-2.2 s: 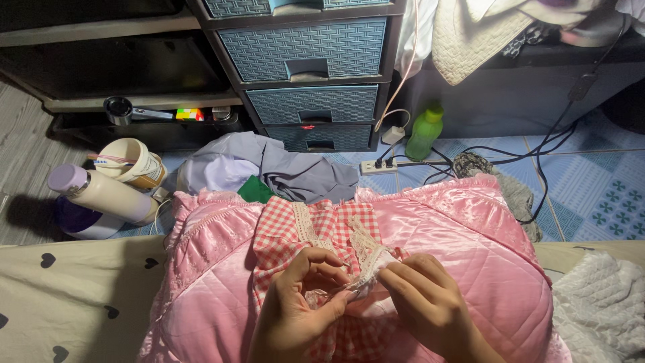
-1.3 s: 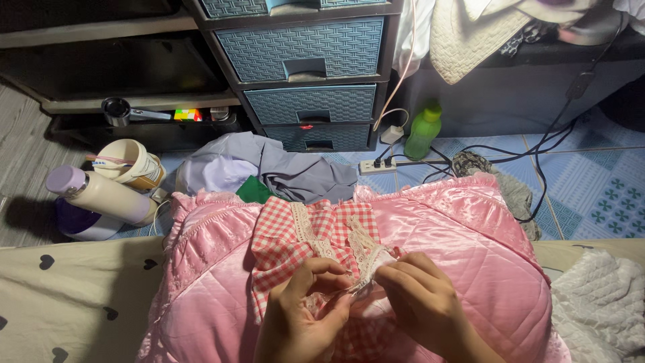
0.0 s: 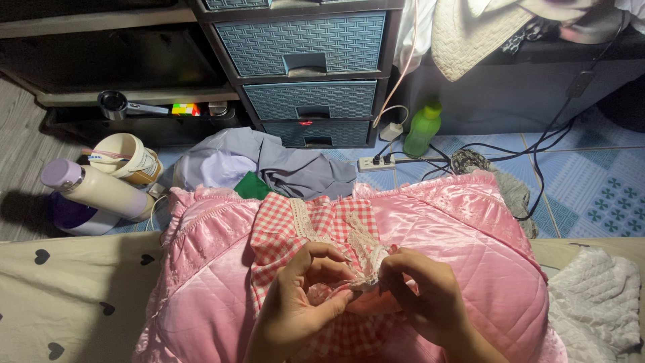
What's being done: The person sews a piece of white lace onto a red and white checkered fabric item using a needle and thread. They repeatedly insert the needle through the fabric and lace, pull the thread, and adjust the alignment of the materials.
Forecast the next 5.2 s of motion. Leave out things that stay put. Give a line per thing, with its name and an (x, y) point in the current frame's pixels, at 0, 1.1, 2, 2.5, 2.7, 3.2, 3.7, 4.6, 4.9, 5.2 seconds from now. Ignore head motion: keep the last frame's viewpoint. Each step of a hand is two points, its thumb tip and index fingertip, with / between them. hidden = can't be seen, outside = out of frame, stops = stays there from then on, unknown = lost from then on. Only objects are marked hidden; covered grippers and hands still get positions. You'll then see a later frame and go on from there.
sewing needle with white thread: (355, 285) (368, 282) (365, 279) hidden hidden hidden hidden (365, 269) stops
left hand: (349, 294)/(340, 260) (363, 295)/(357, 276) (359, 294)/(349, 274) (367, 278)/(367, 259) (366, 278)/(366, 262) (360, 292)/(365, 264) (358, 286)/(364, 261) (351, 284)/(353, 256) (358, 279)/(357, 263) (355, 280)/(354, 264)
right hand: (387, 278)/(387, 274) (387, 279)/(387, 271) (386, 279)/(387, 265) stops

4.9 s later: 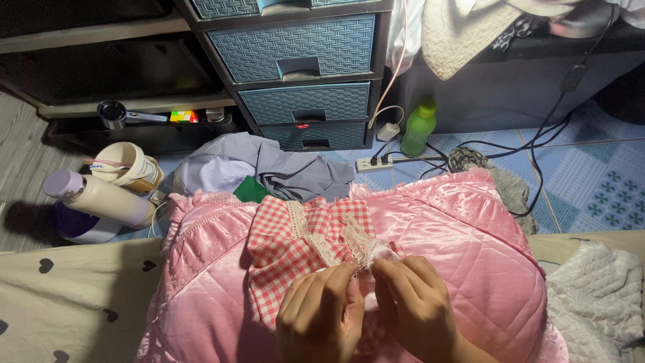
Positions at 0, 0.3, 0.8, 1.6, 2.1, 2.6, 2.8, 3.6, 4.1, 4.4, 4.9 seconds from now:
red and white checkered garment with lace trim: (319, 258) (320, 258) (321, 250) (323, 257) (323, 249) (323, 247) (324, 251) (320, 253) (317, 250) (319, 255) (323, 273)
sewing needle with white thread: (360, 270) (358, 270) (350, 275) (351, 286) (353, 283) (356, 289) (353, 292) (359, 292) (363, 297) (357, 277) (326, 241)
left hand: (350, 280)/(347, 264) (347, 281)/(344, 265) (345, 287)/(333, 254) (348, 295)/(336, 254) (339, 296)/(345, 280) (352, 303)/(353, 277) (338, 309)/(336, 276) (337, 307)/(350, 290) (355, 310)/(362, 298) (353, 284)/(354, 278) (306, 256)/(306, 257)
right hand: (380, 276)/(378, 262) (379, 276)/(378, 262) (379, 270)/(379, 263) (375, 283)/(374, 268) (374, 283)/(371, 280) (388, 304)/(382, 266) (378, 291)/(384, 268) (373, 291)/(380, 271) (373, 291)/(374, 273) (373, 274)/(375, 253) (370, 269)/(365, 261)

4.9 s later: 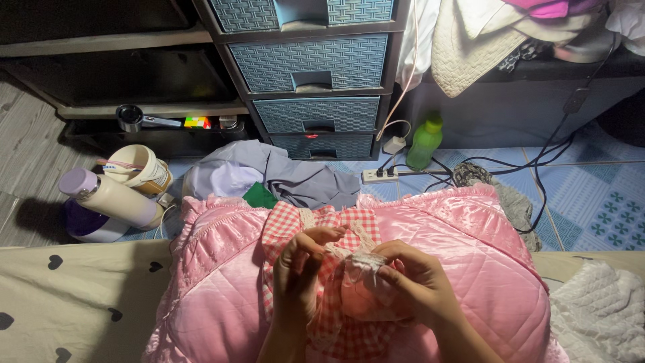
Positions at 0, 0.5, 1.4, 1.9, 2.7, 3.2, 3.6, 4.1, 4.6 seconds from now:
sewing needle with white thread: (341, 242) (342, 259) (209, 263) (222, 235) (341, 271) (276, 270) (240, 256) (234, 240) (321, 255)
left hand: (321, 255)/(321, 256) (339, 269)/(331, 254) (174, 257)/(201, 264) (232, 240)/(213, 241) (335, 272)/(335, 291) (263, 248)/(270, 270) (209, 240)/(220, 260) (216, 239)/(235, 243) (290, 310)/(322, 242)
right hand: (380, 272)/(376, 263) (393, 267)/(384, 258) (408, 253)/(408, 236) (412, 249)/(414, 232) (410, 259)/(410, 238) (410, 261)/(411, 237) (412, 260)/(413, 237) (408, 251)/(411, 227) (380, 274)/(383, 257)

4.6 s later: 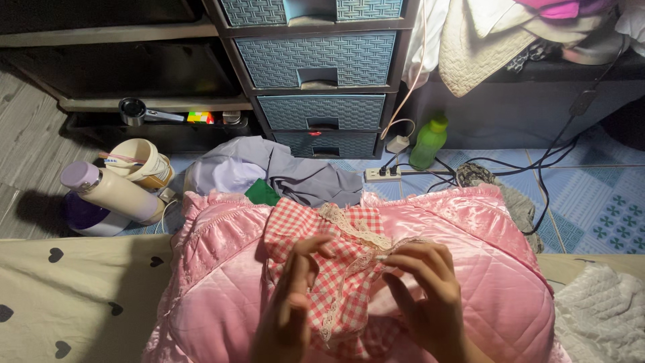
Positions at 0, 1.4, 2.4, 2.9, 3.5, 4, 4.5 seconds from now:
red and white checkered garment with lace trim: (339, 272) (342, 272) (342, 272) (342, 272) (342, 272) (335, 256) (338, 259)
sewing needle with white thread: (328, 254) (349, 308) (453, 261) (465, 273) (389, 294) (390, 287) (392, 285)
left hand: (297, 309)/(328, 241) (338, 299)/(335, 273) (311, 357)/(322, 338) unknown
right hand: (385, 274)/(389, 257) (356, 318)/(358, 295) (502, 227)/(495, 231) (500, 215)/(493, 211) (449, 240)/(446, 235) (392, 296)/(398, 287) (401, 294)/(404, 286)

